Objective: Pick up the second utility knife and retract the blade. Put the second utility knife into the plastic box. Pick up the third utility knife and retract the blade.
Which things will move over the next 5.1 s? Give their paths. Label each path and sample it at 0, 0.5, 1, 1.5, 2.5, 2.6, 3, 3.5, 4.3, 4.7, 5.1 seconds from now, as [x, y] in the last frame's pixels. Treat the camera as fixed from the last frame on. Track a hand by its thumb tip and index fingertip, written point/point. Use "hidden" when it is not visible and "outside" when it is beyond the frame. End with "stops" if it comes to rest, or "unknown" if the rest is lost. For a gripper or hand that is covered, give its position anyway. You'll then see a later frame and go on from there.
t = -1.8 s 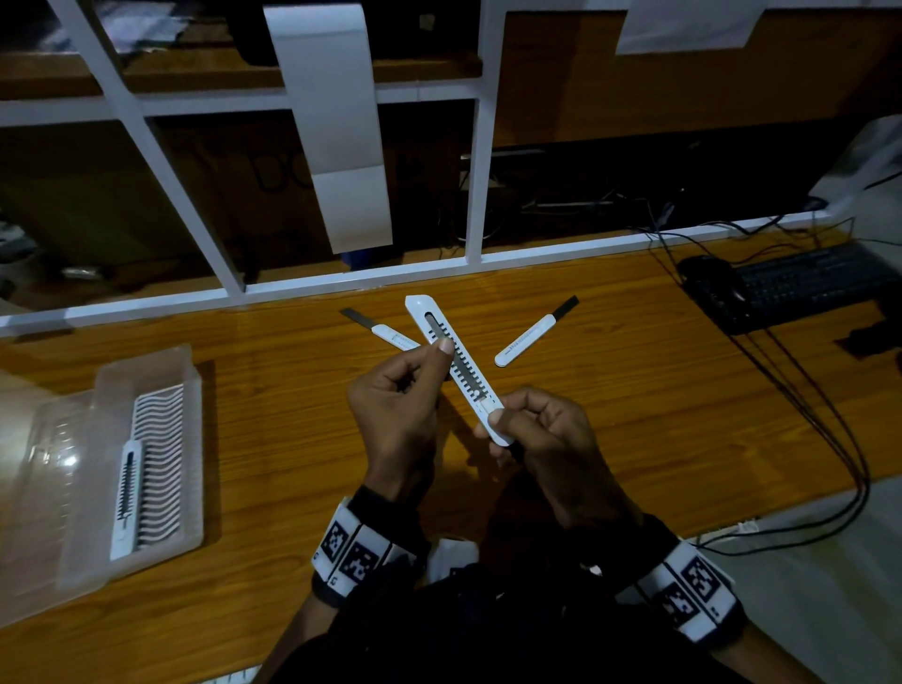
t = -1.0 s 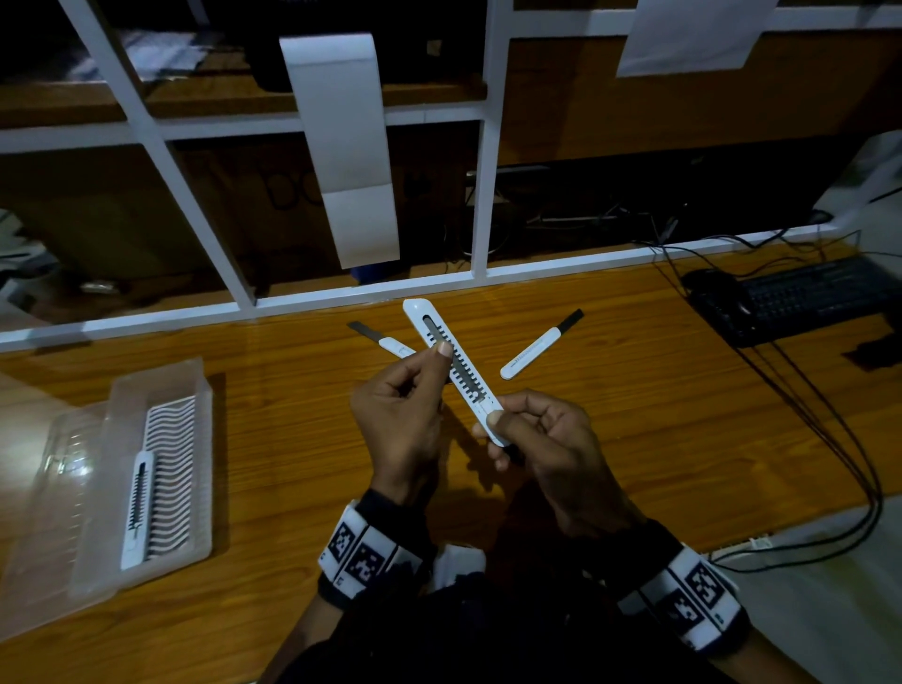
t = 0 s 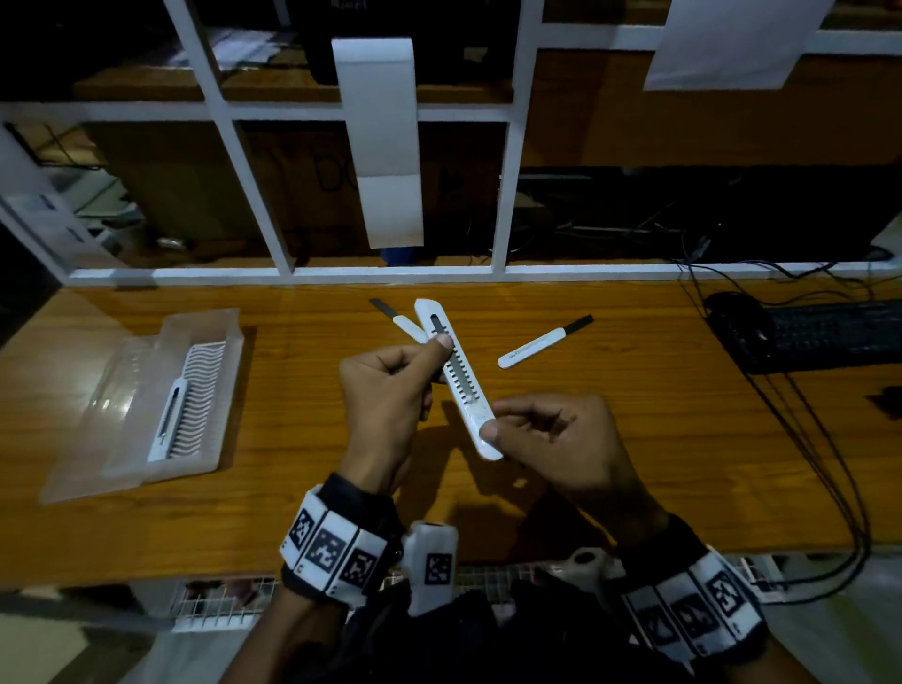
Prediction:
white utility knife: [459, 378] [541, 425] [419, 434] [181, 426] [174, 408] [178, 416] [193, 421] stops
white utility knife: [409, 327] [409, 327] [409, 327] [409, 327] [409, 327] [409, 327] [409, 327] [409, 327] [418, 340] [421, 389] [396, 380]
left hand: [441, 338]/[446, 364] [527, 383]/[535, 411] [393, 409]/[404, 433] [115, 408]/[140, 427] [71, 412]/[84, 434] [77, 417]/[93, 441] [94, 423]/[112, 438] [253, 435]/[259, 451] [382, 395]/[386, 414] [384, 382]/[394, 414] [369, 361]/[379, 375]
right hand: [490, 423]/[486, 399] [575, 480]/[569, 479] [469, 513]/[461, 463] [212, 468]/[202, 471] [176, 425]/[173, 423] [183, 436]/[180, 430] [219, 407]/[221, 402] [381, 430]/[382, 429] [431, 369]/[442, 372] [431, 408]/[436, 410] [407, 416]/[412, 397]

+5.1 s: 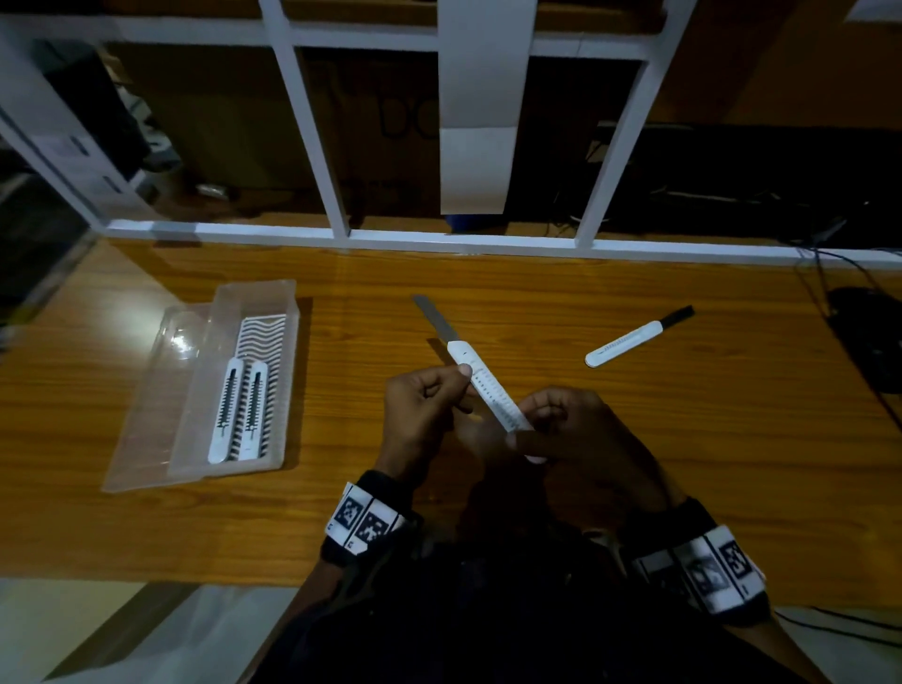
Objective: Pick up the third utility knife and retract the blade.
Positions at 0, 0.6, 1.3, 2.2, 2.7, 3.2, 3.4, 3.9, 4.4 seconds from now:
white utility knife: [492, 394] [478, 408] [457, 380] [500, 351] [514, 342] [519, 328] [515, 327] [511, 329] [503, 338]
left hand: [461, 369]/[472, 387] [435, 363]/[444, 365] [420, 339]/[426, 349] [474, 308]/[482, 309] [493, 304]/[499, 302] [495, 289]/[503, 289] [498, 287]/[508, 289] [494, 285]/[505, 292] [489, 295]/[496, 302]
right hand: [507, 440]/[511, 416] [472, 434]/[470, 405] [451, 343]/[442, 416] [503, 319]/[475, 371] [523, 313]/[510, 396] [527, 308]/[504, 379] [526, 310]/[504, 381] [524, 319]/[500, 371] [515, 318]/[491, 384]

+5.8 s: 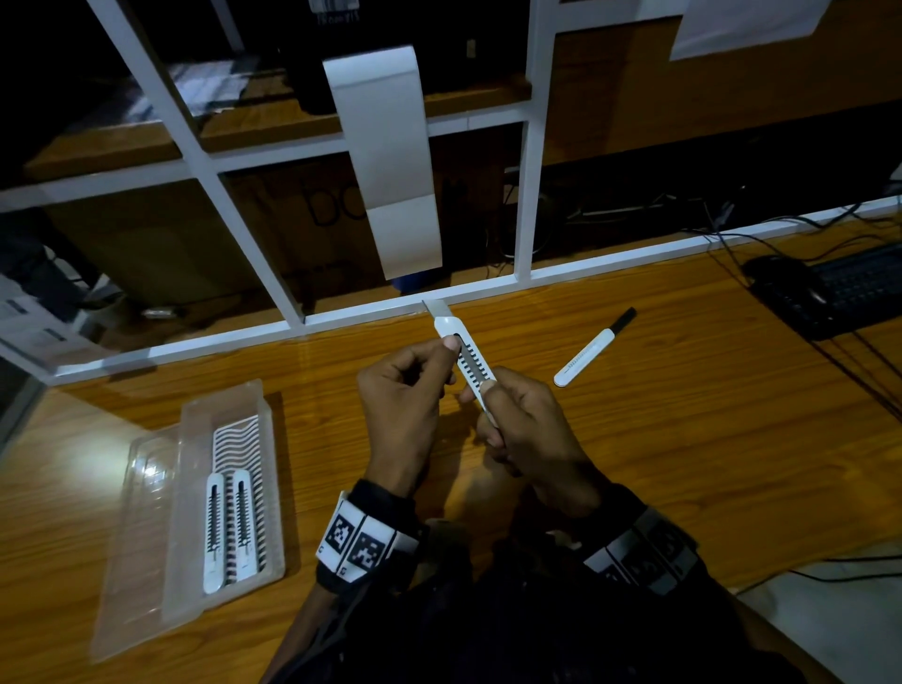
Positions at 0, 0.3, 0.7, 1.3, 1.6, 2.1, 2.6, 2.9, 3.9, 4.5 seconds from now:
white utility knife: [472, 374] [462, 374] [472, 371] [465, 374] [473, 370] [463, 373] [469, 377] [460, 383] [441, 426] [435, 423]
left hand: [445, 342]/[454, 345] [432, 337]/[441, 336] [441, 348]/[449, 345] [434, 340]/[445, 339] [441, 342]/[454, 344] [432, 338]/[445, 340] [438, 348]/[450, 349] [428, 348]/[441, 350] [409, 387]/[420, 427] [405, 391]/[412, 437]
right hand: [486, 378]/[464, 398] [473, 379]/[448, 386] [487, 376]/[474, 416] [477, 386]/[455, 411] [490, 382]/[477, 415] [476, 393]/[454, 407] [486, 404]/[467, 416] [474, 424]/[443, 417] [466, 468]/[442, 448] [461, 467]/[452, 477]

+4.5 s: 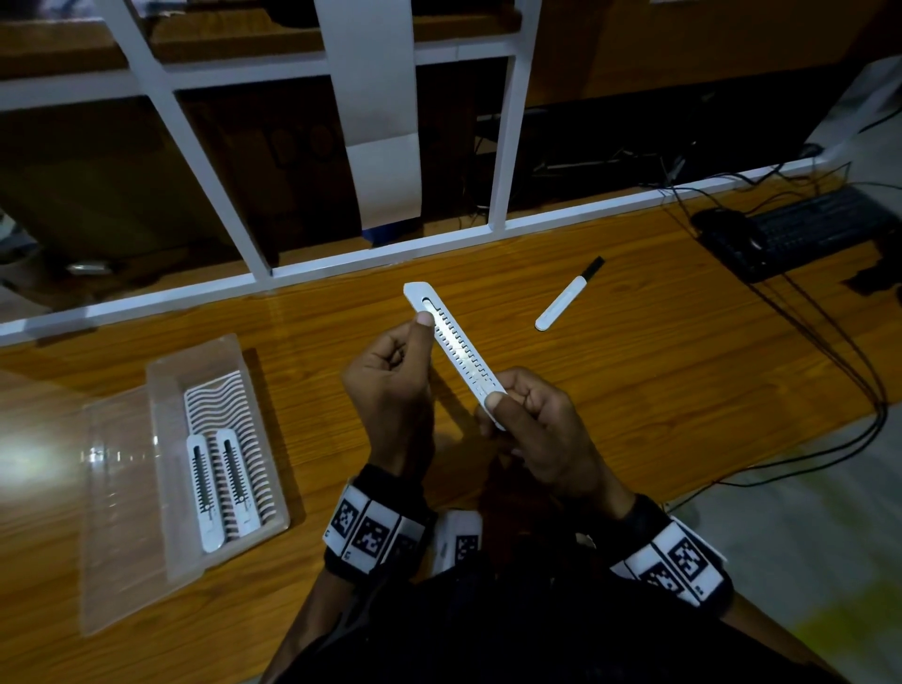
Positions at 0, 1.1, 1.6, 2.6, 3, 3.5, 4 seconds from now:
white utility knife: [459, 354] [475, 309] [473, 349] [479, 370] [475, 397] [578, 395] [711, 440]
left hand: [426, 325]/[436, 369] [440, 301]/[457, 328] [441, 327]/[457, 343] [449, 340]/[466, 361] [433, 357]/[452, 367] [509, 356]/[518, 349] [609, 403]/[610, 396]
right hand: [489, 393]/[479, 404] [506, 347]/[495, 355] [490, 368]/[474, 389] [505, 398]/[478, 407] [502, 434]/[470, 431] [602, 418]/[566, 405] [712, 458]/[674, 456]

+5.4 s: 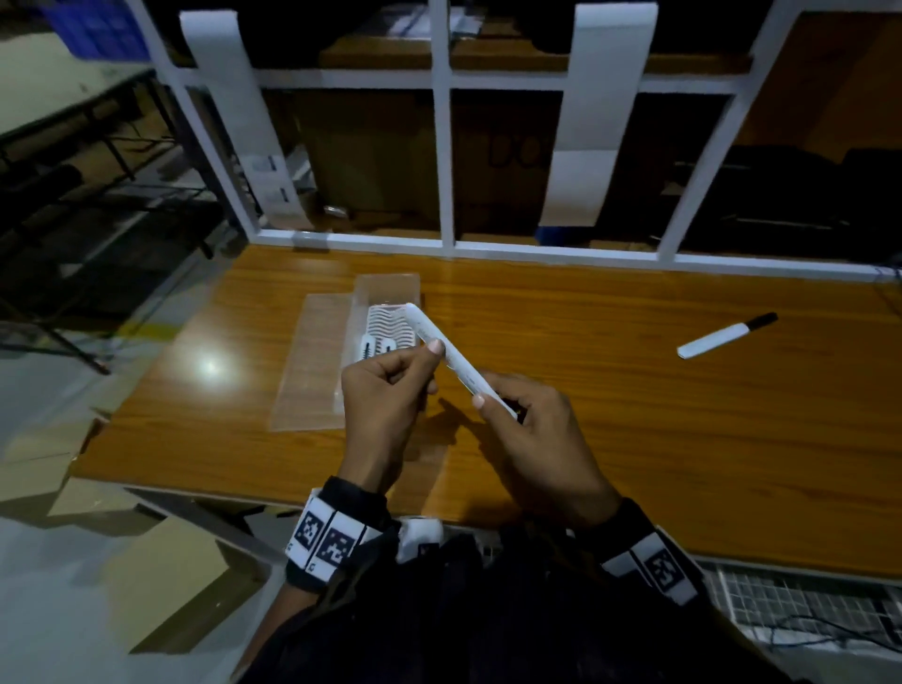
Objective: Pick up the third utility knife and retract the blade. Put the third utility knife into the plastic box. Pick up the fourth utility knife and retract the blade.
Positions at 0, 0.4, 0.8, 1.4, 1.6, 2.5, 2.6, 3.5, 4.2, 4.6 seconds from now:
white utility knife: [459, 364] [342, 357] [360, 346] [368, 363] [368, 363] [370, 371] stops
white utility knife: [717, 338] [717, 338] [717, 338] [717, 338] [717, 338] [717, 338] [717, 338] [717, 338] [719, 338] [690, 364]
left hand: [433, 345]/[442, 365] [306, 338]/[326, 366] [322, 330]/[330, 353] [336, 359]/[325, 381] [337, 360]/[324, 381] [454, 393]/[464, 386] [490, 399]/[499, 394] [625, 392]/[618, 379] [611, 381]/[597, 370] [608, 383]/[599, 377]
right hand: [478, 392]/[464, 371] [344, 390]/[346, 354] [357, 379]/[365, 363] [359, 382]/[383, 364] [356, 385]/[383, 367] [553, 430]/[551, 424] [598, 443]/[592, 435] [729, 386]/[732, 363] [677, 350]/[688, 350] [714, 395]/[724, 382]

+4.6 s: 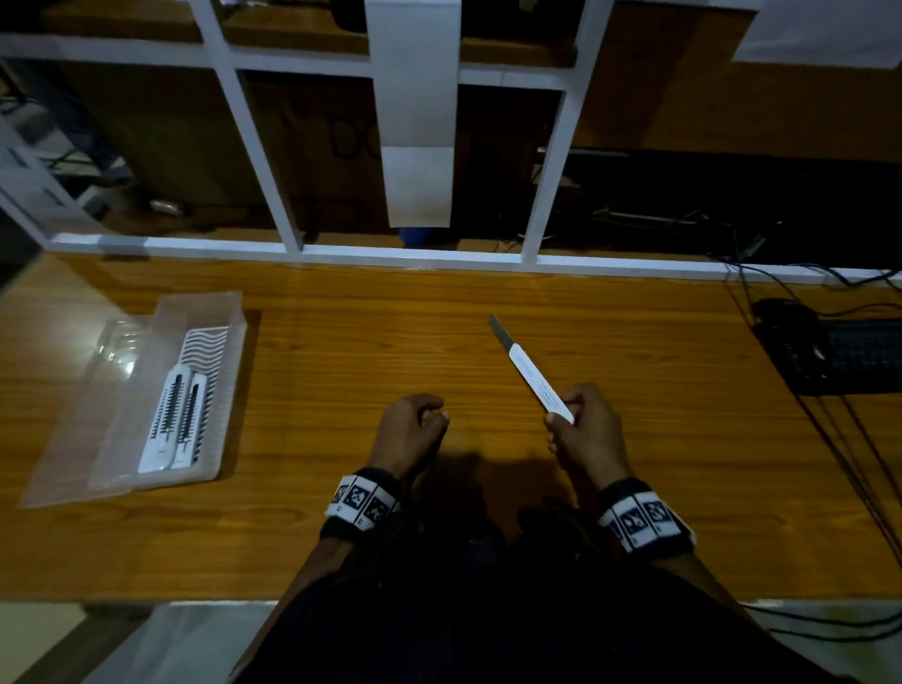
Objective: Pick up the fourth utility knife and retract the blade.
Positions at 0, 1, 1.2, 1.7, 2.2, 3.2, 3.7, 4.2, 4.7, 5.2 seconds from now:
white utility knife: [538, 381] [494, 355] [493, 361] [525, 374] [531, 397] [504, 385] [523, 381] [514, 377] [509, 372] [488, 347]
left hand: [445, 413]/[441, 402] [482, 338]/[490, 360] [477, 350]/[493, 363] [495, 338]/[505, 342] [507, 346]/[516, 361] [484, 333]/[499, 340] [510, 340]/[519, 372] [502, 343]/[513, 359] [495, 342]/[504, 357] [470, 322]/[481, 325]
right hand: [555, 416]/[562, 404] [536, 399]/[540, 402] [528, 404]/[534, 395] [534, 413]/[542, 385] [526, 356]/[503, 397] [508, 347]/[485, 386] [529, 353]/[512, 389] [519, 354]/[498, 376] [514, 368]/[493, 377] [502, 353]/[483, 394]

